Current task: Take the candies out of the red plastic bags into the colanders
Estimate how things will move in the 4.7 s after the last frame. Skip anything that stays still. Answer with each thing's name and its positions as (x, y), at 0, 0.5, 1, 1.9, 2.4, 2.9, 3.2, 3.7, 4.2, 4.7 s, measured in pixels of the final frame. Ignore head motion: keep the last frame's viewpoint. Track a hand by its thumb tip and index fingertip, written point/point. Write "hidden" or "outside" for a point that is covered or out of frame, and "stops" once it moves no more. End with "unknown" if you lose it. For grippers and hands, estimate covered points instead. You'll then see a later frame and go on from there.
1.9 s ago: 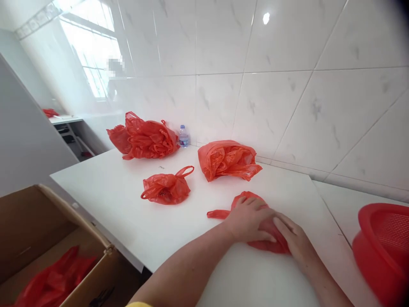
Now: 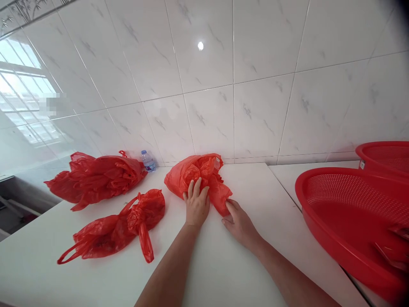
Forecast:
red plastic bag for candies: (219, 194) (219, 205) (241, 201) (251, 212) (246, 213) (239, 215) (244, 224) (248, 236) (251, 239) (248, 245)
left hand: (207, 198)/(211, 191) (206, 194)/(206, 185) (198, 188)/(194, 180) (232, 219)/(234, 219) (211, 201)/(208, 200) (262, 241)/(266, 250) (223, 209)/(222, 192) (227, 208)/(228, 210) (206, 193)/(205, 195) (235, 218)/(231, 216)
right hand: (226, 218)/(223, 201) (227, 230)/(227, 233) (278, 206)/(278, 214) (262, 223)/(253, 217) unknown

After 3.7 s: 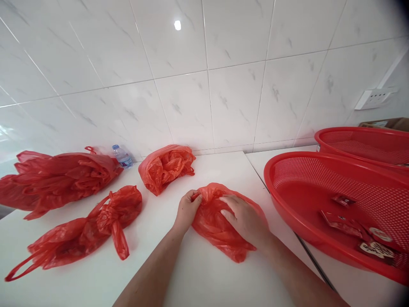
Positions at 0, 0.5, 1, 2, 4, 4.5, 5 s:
bunch of wrapped candies: (355, 228) (355, 228) (355, 228) (355, 228) hidden hidden (333, 193)
left hand: (202, 197)/(203, 198) (180, 185)/(180, 187) (209, 205)/(206, 204) (201, 198)/(200, 192) (197, 192)/(196, 194) stops
right hand: (225, 210)/(219, 197) (224, 225)/(216, 221) (225, 226)/(215, 218) (233, 198)/(233, 201) unknown

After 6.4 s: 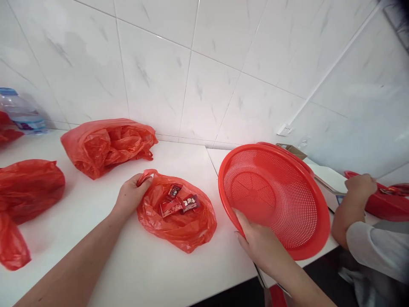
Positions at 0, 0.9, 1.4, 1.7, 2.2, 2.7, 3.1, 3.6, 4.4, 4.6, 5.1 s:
red plastic bag for candies: (177, 213) (175, 213) (180, 191) (183, 196) (173, 188) (170, 191) (170, 202) (165, 226) (176, 227) (173, 225) (173, 224)
bunch of wrapped candies: (178, 201) (178, 201) (176, 196) (175, 191) hidden hidden hidden hidden hidden hidden hidden
red plastic colander: (273, 200) (264, 199) stops
left hand: (153, 178)/(152, 182) (142, 178)/(143, 179) (111, 168)/(121, 167) (124, 175)/(141, 169) (137, 171)/(144, 167) (139, 171)/(147, 174) (142, 171)/(149, 177) (153, 177)/(154, 185) (179, 199)/(185, 194) (170, 186)/(172, 191) (170, 190)/(172, 192)
right hand: (240, 231)/(232, 210) (212, 237)/(201, 228) (221, 141)/(220, 139) (215, 146)/(215, 145) (236, 150)/(237, 145) (189, 178)/(204, 156) (200, 168)/(191, 167) (181, 186)/(172, 191) (184, 182)/(184, 191) (188, 179)/(184, 188) (178, 193)/(178, 182)

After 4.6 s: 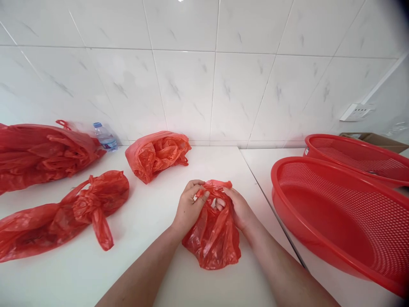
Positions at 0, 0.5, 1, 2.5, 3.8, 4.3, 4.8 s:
knotted red plastic bag: (103, 197) (103, 197) (103, 197) (103, 197) (114, 200) hidden hidden
red plastic bag for candies: (213, 233) (212, 231) (216, 225) (174, 215) (88, 236) hidden hidden
left hand: (207, 191)/(208, 197) (207, 195)/(208, 198) (205, 201)/(216, 199) (168, 209)/(169, 198) (62, 230)/(63, 231) unknown
right hand: (224, 185)/(220, 195) (214, 198)/(214, 187) (229, 185)/(224, 181) (212, 200)/(211, 198) unknown

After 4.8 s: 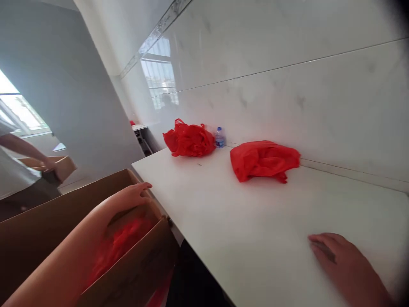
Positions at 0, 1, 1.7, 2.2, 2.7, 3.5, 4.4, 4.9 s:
torn red plastic bag: hidden hidden hidden (296, 181) (299, 192) (306, 216) (259, 170) (330, 217)
crumpled empty red plastic bag: hidden hidden hidden (316, 182) (336, 216) outside (371, 198) outside
left hand: (151, 200)/(153, 188) (261, 175)/(261, 177) (264, 173)/(262, 167) (264, 173)/(258, 161) (259, 173)/(259, 162) (286, 211)/(295, 204) (262, 181)/(260, 179) (307, 229)/(327, 219)
right hand: (317, 247)/(312, 242) (295, 204)/(295, 187) (290, 177)/(286, 174) (336, 180)/(332, 184) unknown

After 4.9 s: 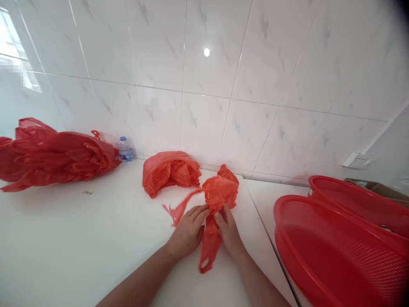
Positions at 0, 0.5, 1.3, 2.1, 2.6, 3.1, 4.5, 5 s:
torn red plastic bag: (214, 209) (205, 222) (214, 211) (204, 215) (200, 235) (206, 223) (197, 219) (197, 219)
left hand: (204, 226)/(212, 212) (191, 218)/(199, 210) (200, 215)/(200, 197) (178, 194)/(177, 201) unknown
right hand: (215, 211)/(214, 207) (218, 213)/(220, 215) (240, 200)/(237, 202) (222, 219)/(224, 214) (222, 245)/(214, 236) (228, 214)/(227, 213) outside/(351, 301) (287, 249)/(281, 228)

